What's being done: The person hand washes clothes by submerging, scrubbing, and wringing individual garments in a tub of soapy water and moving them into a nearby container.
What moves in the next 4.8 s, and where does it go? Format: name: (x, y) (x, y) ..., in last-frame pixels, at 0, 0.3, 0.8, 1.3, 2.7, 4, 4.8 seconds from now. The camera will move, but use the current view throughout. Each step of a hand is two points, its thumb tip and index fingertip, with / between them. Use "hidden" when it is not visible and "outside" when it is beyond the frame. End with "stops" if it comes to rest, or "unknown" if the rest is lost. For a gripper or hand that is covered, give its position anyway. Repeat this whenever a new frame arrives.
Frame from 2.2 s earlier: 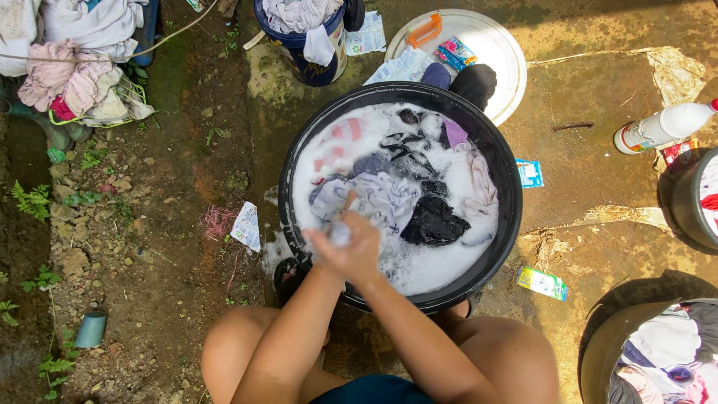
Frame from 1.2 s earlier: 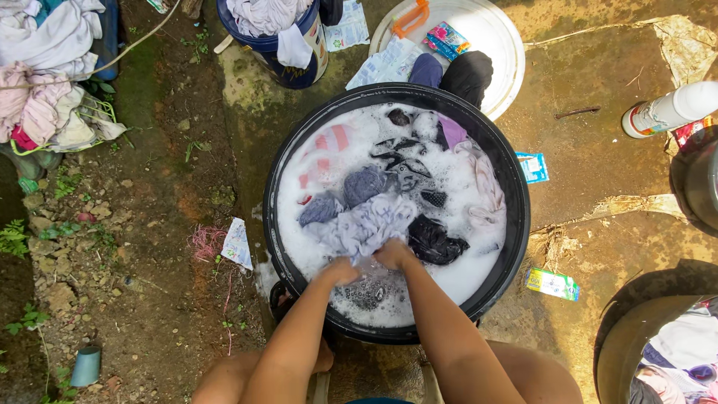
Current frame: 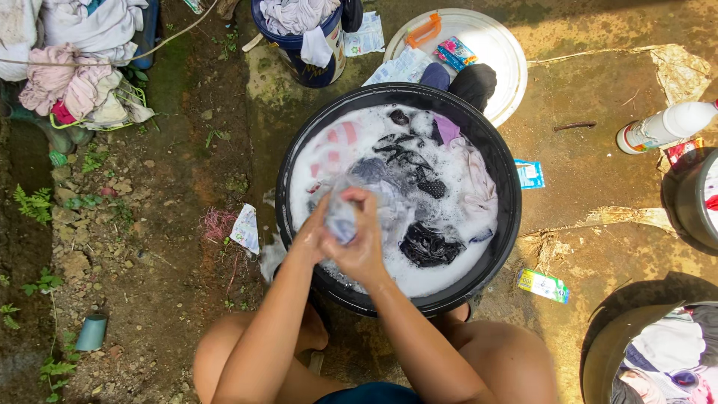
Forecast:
white anchor-print garment: (361, 213) (384, 212) (346, 161) (314, 165) (366, 185) (363, 186) (374, 189)
left hand: (335, 190)/(351, 196) (371, 210)/(376, 215) (275, 173)/(335, 163) (211, 155)/(311, 135) (375, 230)/(366, 221) (356, 203)/(375, 191) (326, 161)/(376, 173)
right hand: (329, 229)/(342, 211) (389, 192)/(392, 199) (399, 112)/(407, 122) (366, 197)/(374, 184) (381, 233)/(378, 241) (360, 195)/(366, 197) (399, 150)/(399, 145)

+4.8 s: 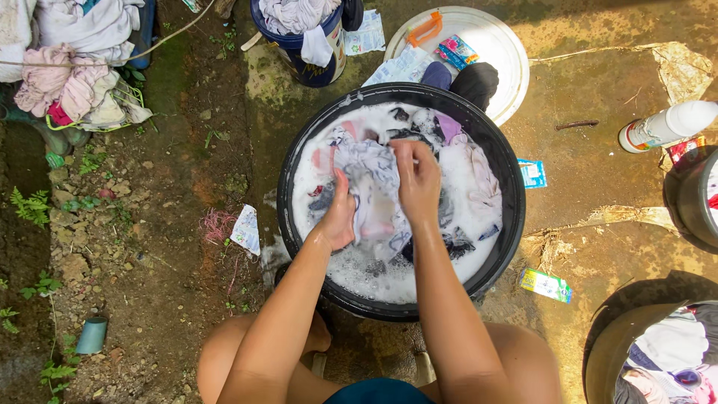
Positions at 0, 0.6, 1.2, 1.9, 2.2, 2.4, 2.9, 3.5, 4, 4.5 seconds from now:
white anchor-print garment: (372, 189) (366, 206) (370, 191) (374, 226) (379, 223) (406, 188) (345, 219) (380, 205) (378, 198) (339, 183)
left hand: (324, 160)/(374, 173) (343, 182)/(351, 183) (329, 159)/(362, 175) (373, 257)/(364, 266) (389, 219)/(389, 227) (405, 168)/(410, 173) (350, 181)/(364, 188) (343, 180)/(363, 184) (329, 184)/(366, 179) (281, 146)/(318, 155)
right hand: (399, 149)/(398, 144) (323, 227)/(337, 224) (427, 165)/(430, 177) (379, 267)/(384, 249) (395, 188)/(389, 199) (431, 203)/(416, 182) (319, 241)/(341, 224) (430, 170)/(437, 184) (386, 152)/(396, 139) (354, 211)/(364, 196)

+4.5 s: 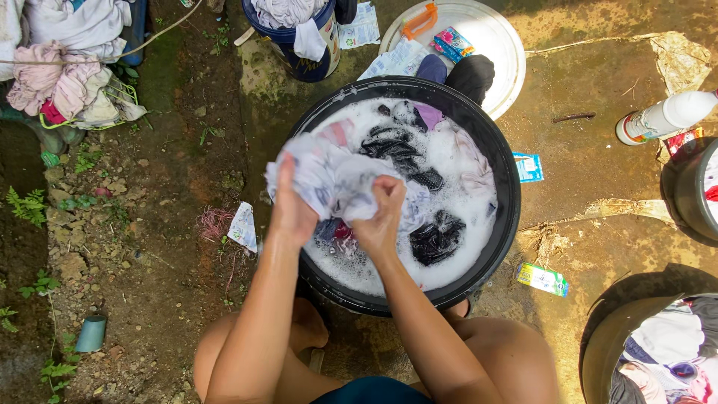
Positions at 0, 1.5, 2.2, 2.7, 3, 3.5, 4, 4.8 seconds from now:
white anchor-print garment: (334, 182) (359, 213) (363, 214) (364, 236) (355, 218) (326, 297) (371, 241) (377, 199)
left hand: (274, 146)/(313, 154) (359, 206)/(373, 212) (359, 242)/(352, 239) (364, 252)/(359, 256) (369, 193)/(361, 207) (327, 201)/(350, 160) (381, 223)/(376, 172) (403, 234)/(369, 172)
right hand: (350, 210)/(360, 195) (387, 186)/(384, 184) (369, 253)/(368, 202) (378, 247)/(375, 233) (361, 218)/(344, 197) (438, 304)/(437, 170) (374, 214)/(391, 203) (370, 203)/(378, 209)

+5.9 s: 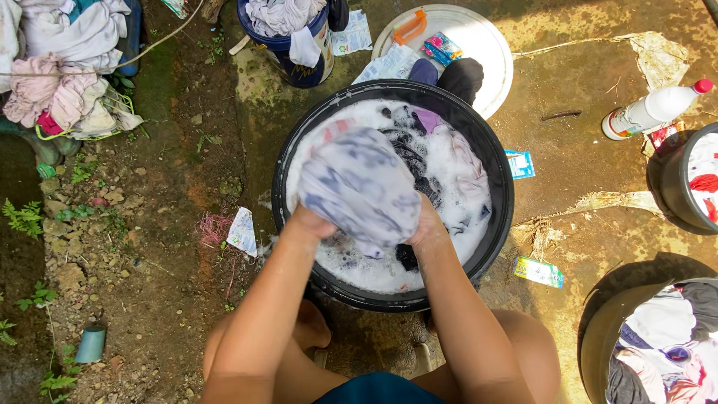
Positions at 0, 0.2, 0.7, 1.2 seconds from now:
white anchor-print garment: (359, 189) (342, 191) (349, 192) (356, 207)
left hand: (346, 172)/(360, 156) (303, 158)/(321, 159) (272, 165)/(323, 139) (311, 176)/(338, 171)
right hand: (388, 178)/(367, 179) (380, 180)/(356, 170) (392, 191)/(369, 176) (395, 192)/(387, 186)

